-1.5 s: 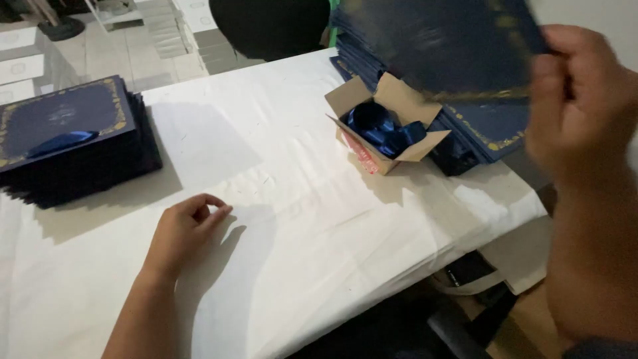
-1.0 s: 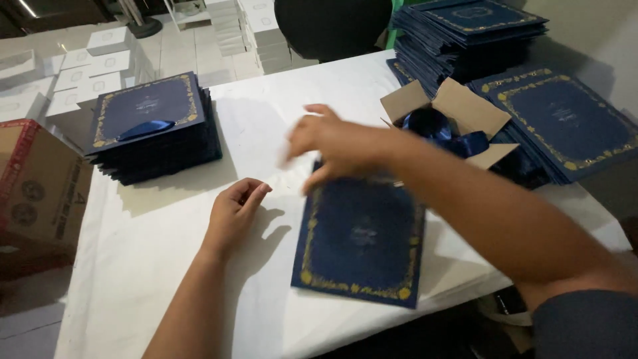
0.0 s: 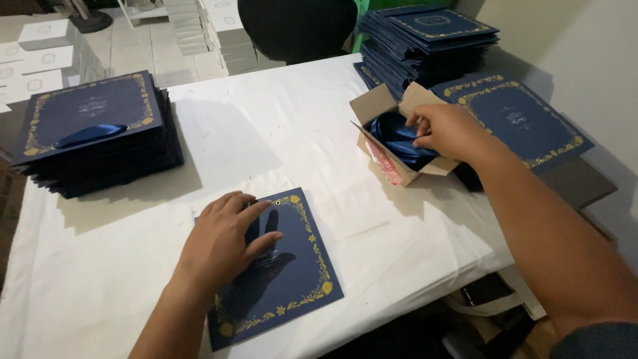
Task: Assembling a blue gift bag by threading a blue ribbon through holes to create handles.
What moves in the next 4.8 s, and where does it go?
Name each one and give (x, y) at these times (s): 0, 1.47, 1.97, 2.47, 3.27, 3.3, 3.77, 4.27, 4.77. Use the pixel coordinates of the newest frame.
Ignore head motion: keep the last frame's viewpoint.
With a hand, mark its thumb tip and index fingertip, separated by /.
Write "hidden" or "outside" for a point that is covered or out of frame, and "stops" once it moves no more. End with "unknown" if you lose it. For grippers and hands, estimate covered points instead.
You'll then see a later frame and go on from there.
blue satin ribbon: hidden (429, 66) (303, 101) (300, 212) (344, 211) (348, 210) (357, 209) (353, 192) (351, 189)
left hand: (279, 233)/(270, 205) (300, 241)/(294, 200) (298, 229)/(248, 164) (260, 216)/(250, 238) (278, 221)/(270, 233) (281, 221)/(272, 232) (272, 217)/(269, 221) (270, 199)/(269, 214) (255, 197)/(252, 180)
right hand: (416, 141)/(410, 128) (436, 47)/(436, 48) (319, 143)/(318, 142) (327, 208)/(332, 212) (398, 223)/(404, 208) (382, 231)/(383, 218) (251, 216)/(241, 192) (269, 210)/(261, 199) (275, 193)/(271, 197)

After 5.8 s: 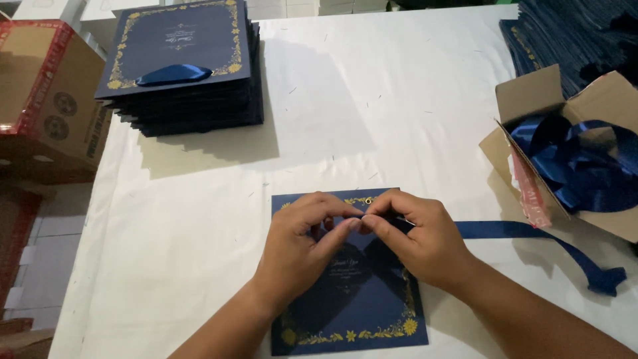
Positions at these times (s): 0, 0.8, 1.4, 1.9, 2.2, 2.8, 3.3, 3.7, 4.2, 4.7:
left hand: (357, 221)/(362, 215) (352, 221)/(354, 206) (350, 216)/(355, 209) (350, 216)/(355, 212) (335, 207)/(346, 198) (350, 222)/(353, 207) (350, 226)/(355, 217) (345, 226)/(353, 221) (349, 233)/(360, 225) (351, 227)/(352, 221)

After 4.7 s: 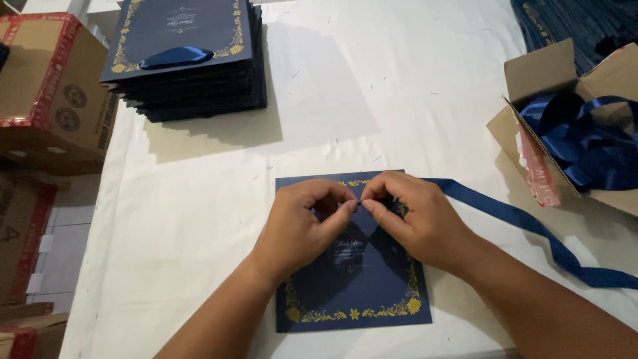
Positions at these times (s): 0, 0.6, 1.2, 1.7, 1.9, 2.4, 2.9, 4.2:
navy gift bag with gold floral border: (350, 247) (350, 247) (345, 261) (355, 280) (357, 279) (357, 282) stops
blue satin ribbon: (483, 202) (513, 217) (507, 212) (492, 209) (493, 210) (491, 209) (496, 210) (403, 197)
left hand: (354, 206)/(356, 200) (354, 181)/(354, 176) (357, 196)/(352, 183) (343, 197)/(363, 197) (351, 202)/(367, 195) (357, 209)/(367, 197) (351, 205)/(364, 192) (377, 210)/(367, 179)
right hand: (366, 203)/(363, 204) (377, 181)/(378, 179) (374, 198)/(380, 203) (365, 207)/(375, 213) (364, 206)/(375, 212) (362, 209)/(372, 215) (357, 220)/(358, 185) (407, 199)/(403, 186)

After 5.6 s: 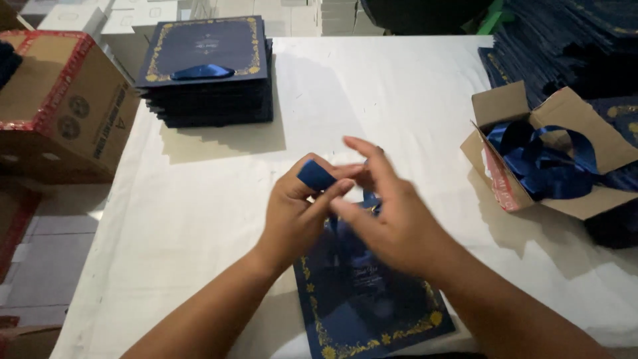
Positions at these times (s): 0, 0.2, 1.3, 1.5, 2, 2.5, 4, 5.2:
blue satin ribbon: (334, 187) (338, 191) (345, 196) (345, 200) (346, 201) (348, 202) (348, 206) (346, 194)
left hand: (347, 175)/(351, 163) (335, 166)/(344, 163) (321, 170)/(322, 146) (329, 179)/(329, 160) (331, 183)/(335, 178) (330, 190)/(336, 183) (316, 208)/(311, 206) (313, 218)/(323, 221)
right hand: (335, 208)/(340, 143) (334, 201)/(338, 147) (339, 185)/(337, 184) (343, 178)/(335, 189) (340, 182)/(335, 184) (341, 190)/(339, 187) (336, 191)/(337, 196) (326, 224)/(329, 226)

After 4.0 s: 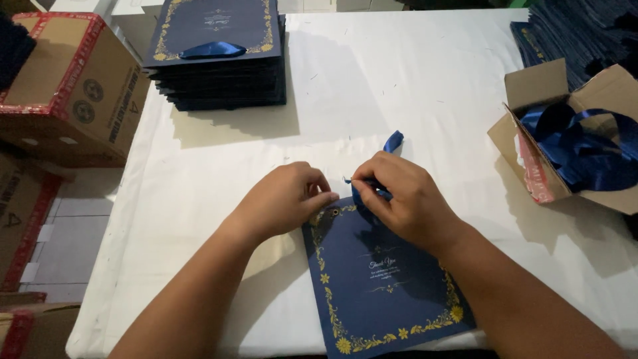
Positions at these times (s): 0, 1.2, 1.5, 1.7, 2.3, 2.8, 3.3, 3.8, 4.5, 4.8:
navy gift bag with gold floral border: (384, 269) (384, 265) (385, 268) (384, 265) (391, 270) (394, 275) (371, 280) (366, 282) stops
blue satin ribbon: (367, 194) (364, 182) (364, 188) (365, 186) (374, 158) (364, 203) (357, 211) (353, 207) (359, 222) (355, 215)
left hand: (331, 195)/(326, 194) (328, 207)/(339, 210) (332, 222)/(336, 218) (334, 222)/(337, 216) (328, 205)/(332, 179) (296, 156)/(280, 156) (315, 183)/(304, 190) (335, 194)/(326, 181) (336, 230)/(338, 221) (335, 223)/(341, 210)
right hand: (354, 178)/(354, 184) (342, 213)/(345, 216) (338, 218)/(346, 226) (334, 221)/(336, 212) (331, 236)/(344, 208) (383, 156)/(385, 153) (380, 179)/(387, 184) (372, 197)/(382, 186) (389, 220)/(389, 222) (387, 222)/(381, 213)

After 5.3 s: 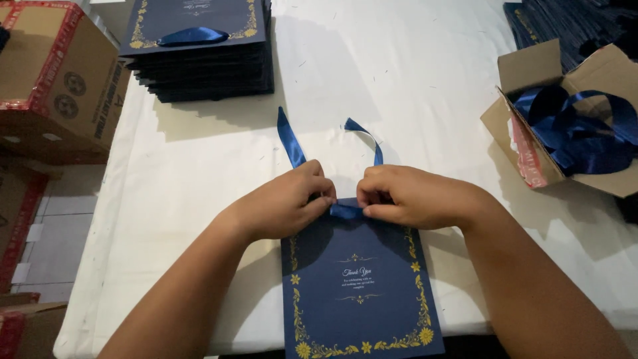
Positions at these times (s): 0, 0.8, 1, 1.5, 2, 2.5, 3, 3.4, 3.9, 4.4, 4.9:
navy gift bag with gold floral border: (357, 274) (357, 274) (357, 274) (357, 274) (367, 271) (366, 264) stops
blue satin ribbon: (346, 211) (351, 212) (350, 211) (350, 217) (350, 208) (351, 206) (358, 198) stops
left hand: (330, 198)/(332, 205) (330, 217)/(336, 211) (331, 214)/(340, 200) (319, 183)/(291, 195) (316, 173)/(309, 175) (327, 124)/(309, 120) (343, 107)/(340, 102) (341, 114)/(347, 103) (346, 107)/(349, 103) (342, 101)/(346, 98) (350, 128)/(354, 110)
right hand: (369, 209)/(363, 214) (371, 208)/(369, 211) (371, 206)/(368, 209) (372, 175)/(389, 184) (368, 159)/(376, 163) (361, 132)/(372, 125) (354, 115)/(361, 98) (349, 114)/(360, 106) (348, 112)/(355, 107) (353, 109)/(353, 112) (344, 125)/(348, 125)

